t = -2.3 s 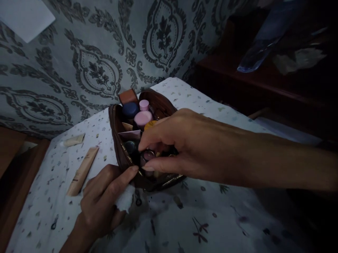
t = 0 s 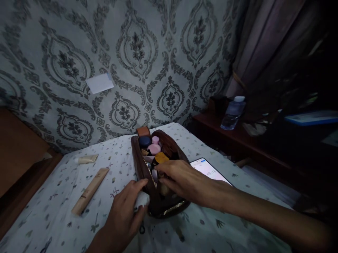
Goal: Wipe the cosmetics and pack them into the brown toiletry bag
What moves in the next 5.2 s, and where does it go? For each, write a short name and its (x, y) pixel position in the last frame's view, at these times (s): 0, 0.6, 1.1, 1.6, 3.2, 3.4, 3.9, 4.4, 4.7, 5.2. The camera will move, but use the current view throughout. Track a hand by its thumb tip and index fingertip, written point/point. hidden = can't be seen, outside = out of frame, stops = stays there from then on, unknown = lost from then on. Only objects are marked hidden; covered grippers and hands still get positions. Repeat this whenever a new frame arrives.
white wipe: (142, 200) (121, 202) (119, 200) (75, 159) (58, 251) outside outside outside (91, 250) outside
cream tube with white cap: (87, 160) (87, 160) (87, 160) (87, 160) (85, 221) (81, 227) (88, 244) (80, 242) (84, 242) (91, 242)
left hand: (141, 202)/(145, 181) (123, 201)/(126, 188) (120, 200)/(125, 190) (78, 162)/(79, 158) (60, 249)/(68, 230) outside/(72, 242) outside outside/(102, 236) outside/(92, 238) outside/(76, 238)
right hand: (162, 178)/(158, 180) (149, 141)/(142, 146) (147, 154)/(144, 160) (142, 144)/(137, 147) outside/(79, 233) outside/(73, 240) outside/(91, 235) (109, 247)/(103, 238) (102, 252)/(100, 240) outside/(97, 241)

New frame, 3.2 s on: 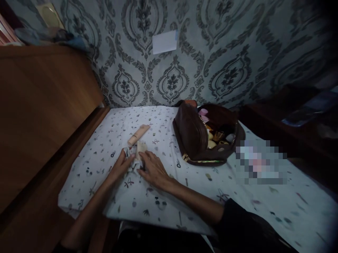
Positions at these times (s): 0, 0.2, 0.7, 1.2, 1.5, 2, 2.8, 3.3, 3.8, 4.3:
white wipe: (130, 156) (131, 162) (125, 162) (152, 167) (148, 163) (132, 165) (152, 168) (133, 159) (130, 155) (155, 167)
cream tube with white cap: (141, 150) (139, 151) (143, 161) (136, 159) (139, 160) (143, 162) (144, 163) (145, 164) (146, 157) (137, 159)
left hand: (134, 154)/(132, 150) (137, 166)/(136, 155) (132, 164)/(133, 159) (143, 170)/(156, 159) (137, 168)/(149, 158) (126, 166)/(135, 156) (142, 168)/(155, 159) (131, 158)/(136, 154) (134, 153)/(136, 152) (146, 164)/(156, 157)
right hand: (139, 170)/(139, 153) (140, 168)/(136, 155) (151, 168)/(148, 156) (155, 168)/(153, 162) (151, 168)/(151, 162) (151, 168)/(150, 161) (154, 170)/(152, 163) (152, 171)/(153, 165) (155, 165)/(155, 159) (156, 167)/(152, 161)

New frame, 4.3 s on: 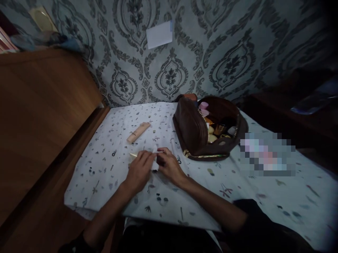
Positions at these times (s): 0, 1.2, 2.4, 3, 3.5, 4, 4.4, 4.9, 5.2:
white wipe: (155, 164) (150, 169) (133, 161) (124, 158) (124, 151) (149, 162) (146, 158) (147, 157) (143, 158)
cream tube with white cap: (136, 157) (134, 162) (142, 166) (139, 163) (140, 155) (150, 146) (151, 147) (164, 149) (164, 149)
left hand: (146, 162)/(156, 154) (139, 173)/(152, 161) (131, 162)/(134, 163) (122, 145)/(121, 155) (128, 143)/(129, 145) (145, 149)/(146, 154) (156, 155)/(155, 152) (156, 158)/(153, 152) (143, 152)/(145, 158)
right hand: (157, 164)/(153, 158) (151, 169)/(149, 162) (151, 172)/(147, 164) (151, 171)/(148, 163) (151, 165)/(152, 160) (151, 160)/(157, 158) (154, 159)/(150, 156) (162, 149)/(160, 154) (164, 146)/(161, 149)

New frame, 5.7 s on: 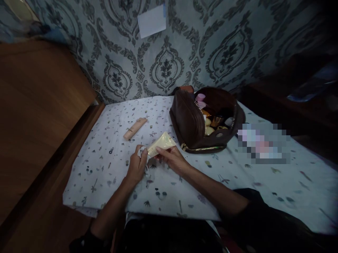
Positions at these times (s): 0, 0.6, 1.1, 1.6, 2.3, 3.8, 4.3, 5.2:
white wipe: (143, 154) (137, 168) (139, 164) (148, 162) (149, 160) hidden (196, 111) hidden
cream tube with white cap: (160, 145) (157, 148) (156, 148) (162, 143) (160, 144) (200, 138) (245, 75) (198, 93)
left hand: (145, 149)/(147, 154) (141, 143)/(148, 163) (136, 143)/(148, 160) (145, 148)/(150, 155) (148, 151)/(149, 159) (177, 138)/(175, 143) (194, 109)/(196, 94) (191, 114)/(197, 106)
right hand: (156, 148)/(155, 148) (156, 151)/(151, 146) (152, 153)/(151, 144) (156, 147)/(155, 146) (155, 150)/(155, 153) (202, 137)/(186, 137) (244, 92)/(245, 76) (199, 97)/(192, 93)

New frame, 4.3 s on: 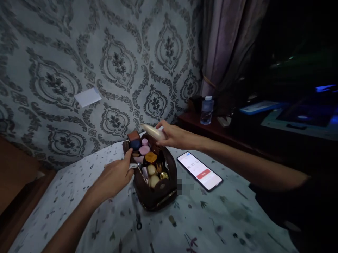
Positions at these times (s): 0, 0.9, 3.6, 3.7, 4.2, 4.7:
cream tube with white cap: (153, 131) (135, 145) hidden hidden (133, 147) (136, 151)
left hand: (130, 166)/(131, 148) (129, 172)/(137, 158) (126, 176)/(133, 161) (126, 176)/(132, 161) (129, 169)/(129, 150) (127, 170)/(128, 152)
right hand: (157, 144)/(155, 131) (136, 148)/(130, 146) (137, 148)/(135, 156) (138, 148)/(135, 157) (136, 147)/(135, 151) (137, 145)/(136, 148)

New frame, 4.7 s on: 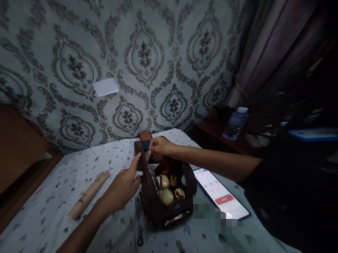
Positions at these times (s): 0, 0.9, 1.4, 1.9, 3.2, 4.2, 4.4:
white wipe: hidden hidden (87, 202) outside (97, 240) (69, 222) (69, 231)
long peach cosmetic tube: (89, 195) (89, 195) (91, 191) outside (98, 250) (91, 251) (93, 252)
left hand: (137, 176)/(139, 155) (106, 196)/(112, 182) (87, 208)/(86, 194) outside/(65, 251) (101, 237)/(99, 232) (73, 219)/(72, 223) (73, 224)/(74, 227)
right hand: (149, 148)/(148, 151) (147, 153)/(142, 153) outside/(94, 237) outside/(97, 232) outside outside/(103, 250) outside/(103, 252)

